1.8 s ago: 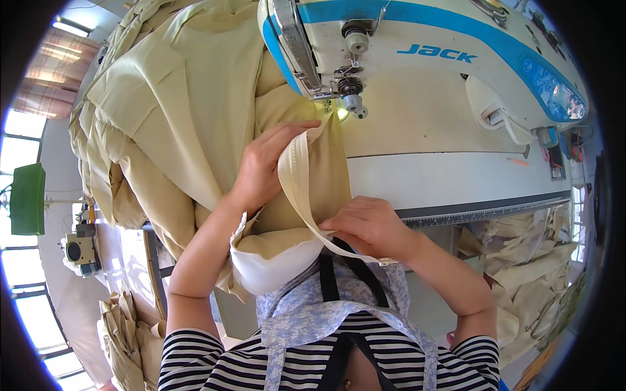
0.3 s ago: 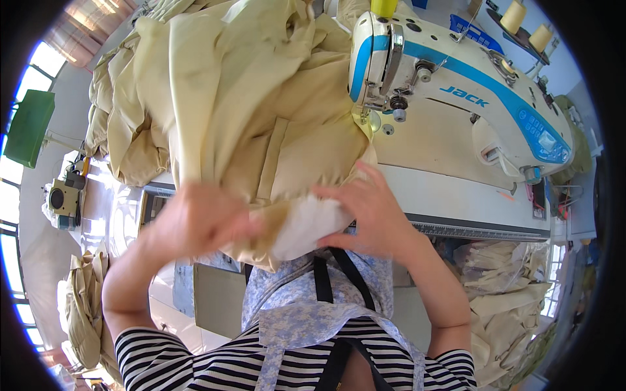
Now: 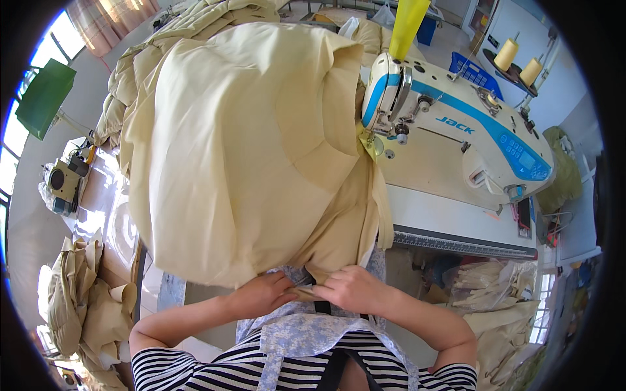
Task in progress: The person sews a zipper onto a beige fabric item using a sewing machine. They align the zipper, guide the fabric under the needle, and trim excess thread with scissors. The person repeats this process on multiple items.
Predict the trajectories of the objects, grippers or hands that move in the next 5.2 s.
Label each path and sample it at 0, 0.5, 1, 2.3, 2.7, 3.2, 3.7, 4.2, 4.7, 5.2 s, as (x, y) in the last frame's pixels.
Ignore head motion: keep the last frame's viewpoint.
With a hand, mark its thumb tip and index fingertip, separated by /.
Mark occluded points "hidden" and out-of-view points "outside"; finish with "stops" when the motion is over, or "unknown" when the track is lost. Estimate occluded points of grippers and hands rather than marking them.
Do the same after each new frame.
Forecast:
beige padded jacket: (254, 156) (260, 156) (271, 137) (257, 156) (267, 147) (270, 154) (272, 163) (283, 155) (279, 140) (282, 138)
beige zipper: (381, 195) (381, 195) (381, 195) (381, 195) (381, 195) (381, 207) (372, 226) (395, 209) (347, 179) (379, 191)
left hand: (293, 296)/(293, 288) (288, 209)/(300, 192) (253, 146)/(250, 107) (305, 163)/(291, 129) (323, 177)/(343, 156) (339, 236)/(360, 233) (323, 253)/(348, 252) (341, 220)/(375, 197) (331, 172)/(342, 158) (350, 204)/(362, 191)
right hand: (330, 297)/(321, 289) (350, 302)/(351, 298) (286, 270)/(286, 258) (313, 286)/(298, 286) (332, 259)/(315, 259) (313, 282)/(305, 276) (317, 288)/(307, 280) (363, 243)/(361, 233) (353, 229)/(344, 212) (354, 242)/(352, 235)

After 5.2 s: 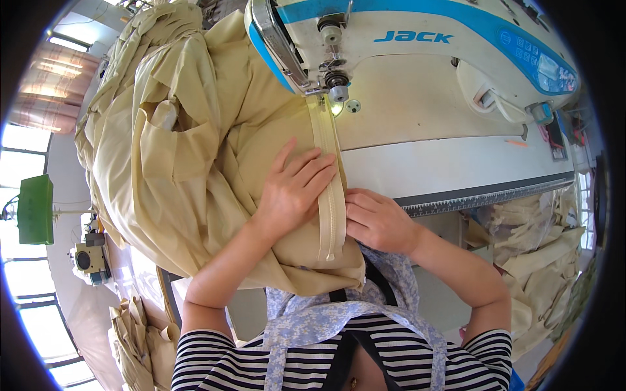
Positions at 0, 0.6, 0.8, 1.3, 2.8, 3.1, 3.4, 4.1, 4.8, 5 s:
beige padded jacket: (215, 152) (214, 154) (214, 156) (206, 146) (206, 136) (206, 143) (208, 140) (204, 140) (197, 129) (194, 127)
beige zipper: (331, 181) (334, 183) (334, 177) (329, 161) (324, 129) (323, 130) (323, 131) (323, 127) (321, 116) (321, 115)
left hand: (326, 186)/(333, 168) (321, 181)/(328, 171) (328, 176)/(333, 163) (325, 147)/(333, 127) (312, 163)/(331, 144) (325, 192)/(335, 165) (320, 192)/(333, 173) (322, 179)/(335, 164) (319, 149)/(325, 139) (320, 143)/(324, 133)
right hand: (346, 229)/(340, 223) (346, 241)/(341, 232) (345, 233)/(340, 223) (347, 205)/(338, 197) (338, 235)/(329, 228) (345, 241)/(331, 231) (343, 231)/(335, 224) (345, 218)/(336, 210) (343, 189)/(333, 179) (343, 182)/(334, 174)

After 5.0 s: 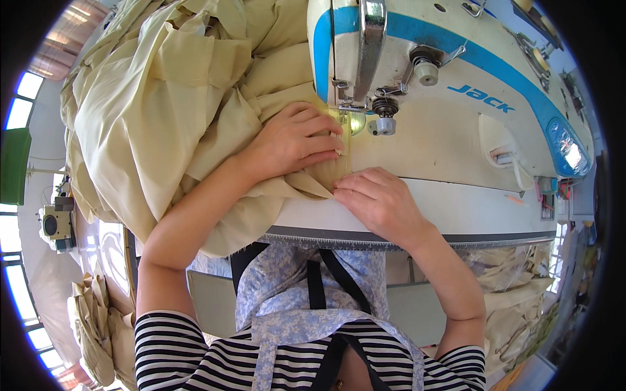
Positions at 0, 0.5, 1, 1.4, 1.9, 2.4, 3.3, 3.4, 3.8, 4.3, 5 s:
beige padded jacket: (196, 108) (196, 99) (197, 100) (197, 103) (184, 112) (193, 143) (196, 148) (191, 150) (189, 161) (192, 169) (192, 162)
beige zipper: (340, 127) (344, 126) (344, 123) (337, 132) (327, 143) (318, 154) (322, 165) (321, 164) (317, 167) (318, 162) (322, 164)
thin orange marking pen: (514, 199) (514, 199) (514, 199) (514, 199) (514, 199) (514, 199) (495, 190) (464, 220) (349, 197) (334, 182) (368, 177)
left hand: (331, 156)/(339, 147) (330, 134)/(335, 126) (330, 122)/(331, 115) (331, 121)/(333, 115) (258, 72)/(251, 64) (316, 118)/(317, 91) (311, 186)/(319, 144) (312, 190)/(321, 145) (308, 208)/(312, 160) (307, 213)/(312, 165) (304, 184)/(313, 151)
right hand: (348, 203)/(341, 193) (351, 175)/(345, 169) (352, 161)/(347, 157) (353, 160)/(347, 156) (345, 161)/(343, 159) (307, 254)/(279, 241) (493, 206)/(492, 191) (464, 223)/(456, 208) (353, 189)/(342, 185) (314, 187)/(314, 188) (352, 170)/(344, 169)

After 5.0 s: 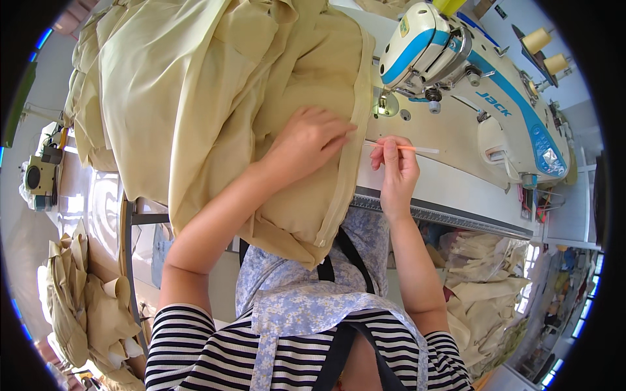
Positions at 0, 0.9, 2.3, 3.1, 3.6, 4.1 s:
beige padded jacket: (230, 112) (226, 120) (217, 114) (219, 125) (218, 130) (217, 135)
beige zipper: (356, 137) (342, 138) (324, 170) (330, 169) (332, 175) (333, 187)
thin orange marking pen: (403, 148) (355, 143) hidden (363, 236) (363, 152) (354, 154)
left hand: (337, 151)/(348, 124) (312, 187)/(323, 162) (339, 89)/(331, 92) (322, 179)/(338, 128) (324, 181)/(343, 129) (326, 182)/(342, 130)
right hand: (388, 142)/(378, 142) (334, 146)/(335, 147) (291, 270)/(284, 259) (340, 230)/(328, 229) (337, 150)/(335, 157) (330, 154)/(332, 158)

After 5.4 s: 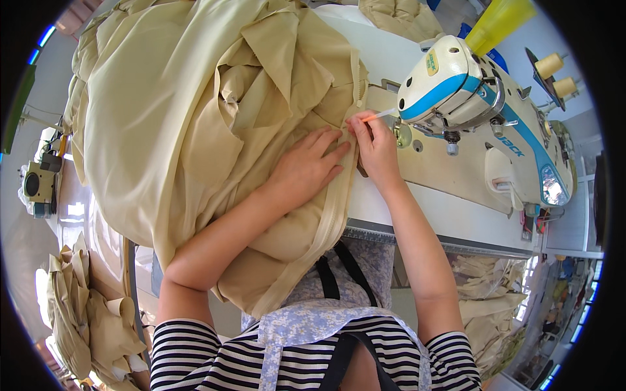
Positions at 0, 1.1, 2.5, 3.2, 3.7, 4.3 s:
beige padded jacket: (220, 142) (233, 106) (201, 133) (176, 158) (166, 181) (178, 178)
beige zipper: (337, 191) (315, 177) (306, 155) (318, 195) stops
thin orange marking pen: (372, 117) (485, 217) hidden hidden hidden hidden
left hand: (336, 168)/(347, 144) (328, 110)/(340, 94) (271, 266)/(271, 264) (176, 261)/(179, 255) (203, 239)/(215, 233) (193, 219)/(220, 207)
right hand: (353, 118)/(351, 121) (493, 206)/(481, 215) outside/(342, 15) (246, 267)/(216, 242) (225, 254)/(243, 242) (235, 239)/(254, 235)

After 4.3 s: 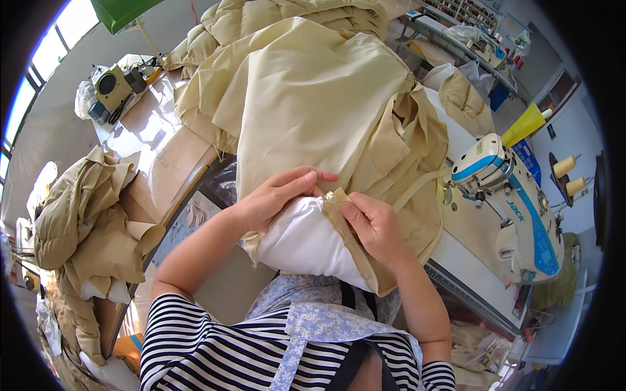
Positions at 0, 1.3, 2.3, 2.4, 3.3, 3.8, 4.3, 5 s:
beige padded jacket: (318, 147) (318, 147) (303, 148) (302, 161) (298, 7) (279, 138) (285, 130) (258, 128)
beige zipper: (413, 191) (413, 191) (363, 313) (389, 315) (425, 110) hidden hidden (354, 226)
left hand: (315, 178)/(331, 183) (323, 226)/(336, 206) (257, 177)/(275, 188) (242, 189)/(259, 198) (86, 24)/(83, 22) (379, 111)/(387, 90) (382, 72)/(377, 76) (187, 2)/(183, 10)
right hand: (340, 205)/(345, 212) (334, 233)/(340, 230) (300, 274)/(286, 252) (303, 293)/(285, 261) (489, 4)/outside (253, 252)/(244, 237) (331, 236)/(325, 245) (331, 148)/(334, 146)

